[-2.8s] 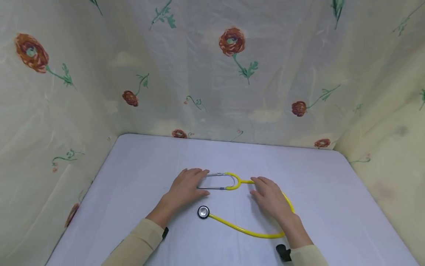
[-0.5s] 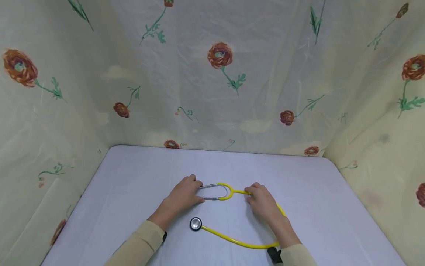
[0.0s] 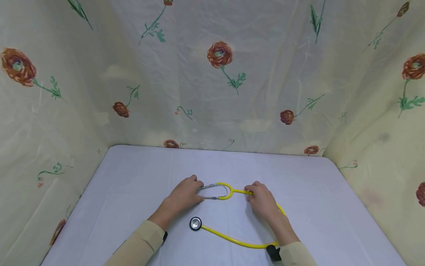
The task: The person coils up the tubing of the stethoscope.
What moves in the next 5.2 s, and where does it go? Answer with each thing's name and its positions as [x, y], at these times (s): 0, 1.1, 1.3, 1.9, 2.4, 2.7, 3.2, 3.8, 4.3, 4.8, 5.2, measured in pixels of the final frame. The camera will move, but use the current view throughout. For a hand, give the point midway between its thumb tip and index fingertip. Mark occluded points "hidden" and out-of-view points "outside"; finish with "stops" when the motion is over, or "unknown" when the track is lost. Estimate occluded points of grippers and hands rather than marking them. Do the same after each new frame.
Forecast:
yellow stethoscope: [232, 191] [232, 192] [232, 192] [230, 190] [229, 191] [230, 190] [231, 190] [232, 191] [235, 198] [240, 207] [242, 211]
left hand: [212, 189] [213, 193] [213, 193] [213, 193] [213, 194] [213, 193] [215, 194] [215, 196] [218, 199] [220, 204] [221, 206]
right hand: [252, 189] [253, 189] [252, 189] [254, 188] [257, 188] [254, 185] [249, 182] [242, 181] [236, 182] [231, 186] [230, 189]

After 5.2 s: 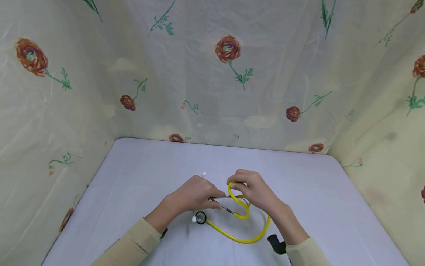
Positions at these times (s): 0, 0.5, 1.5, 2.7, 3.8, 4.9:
yellow stethoscope: [246, 206] [247, 211] [252, 211] [246, 184] [238, 178] [230, 177]
left hand: [226, 201] [230, 204] [236, 202] [232, 185] [228, 182] [221, 183]
right hand: [235, 183] [232, 187] [238, 190] [232, 196] stops

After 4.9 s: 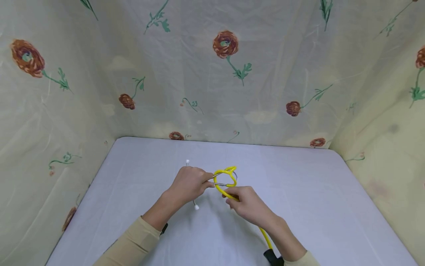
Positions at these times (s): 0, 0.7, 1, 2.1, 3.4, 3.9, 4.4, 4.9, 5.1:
yellow stethoscope: [230, 174] [225, 173] [223, 174] [223, 181] [234, 184] [234, 179] [231, 170] [223, 161] [223, 161]
left hand: [221, 180] [220, 181] [221, 182] [218, 184] [227, 188] [227, 181] [226, 177] [221, 171] [221, 170]
right hand: [231, 195] [231, 186] [232, 182] [232, 175] [236, 171] [234, 168] [230, 168] [223, 176] [223, 178]

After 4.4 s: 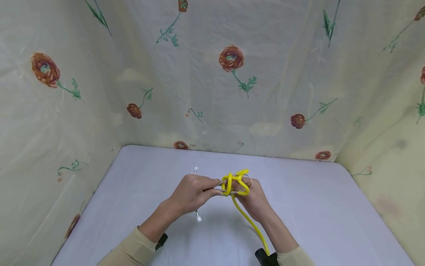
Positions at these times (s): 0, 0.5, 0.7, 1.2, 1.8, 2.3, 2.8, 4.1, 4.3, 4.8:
yellow stethoscope: [235, 180] [227, 171] [227, 171] [224, 173] [220, 177] [221, 186] [227, 196] [236, 200] [235, 197] [231, 186]
left hand: [230, 187] [225, 181] [225, 180] [222, 182] [218, 186] [220, 192] [221, 200] [231, 203] [230, 200] [227, 194]
right hand: [234, 178] [227, 187] [226, 188] [228, 195] [233, 201] [238, 195] [239, 190] [239, 186] [237, 187] [232, 190]

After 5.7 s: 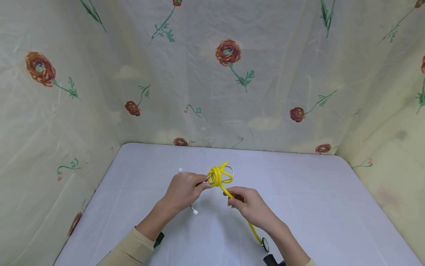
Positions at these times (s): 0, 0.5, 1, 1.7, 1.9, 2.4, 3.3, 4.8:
yellow stethoscope: [218, 174] [220, 182] [225, 197] [230, 203] [232, 206] [234, 205] [228, 185] [225, 185]
left hand: [218, 183] [219, 189] [219, 202] [226, 205] [228, 208] [229, 206] [224, 191] [224, 191]
right hand: [232, 194] [239, 192] [238, 190] [241, 187] [243, 185] [242, 184] [234, 189] [239, 201]

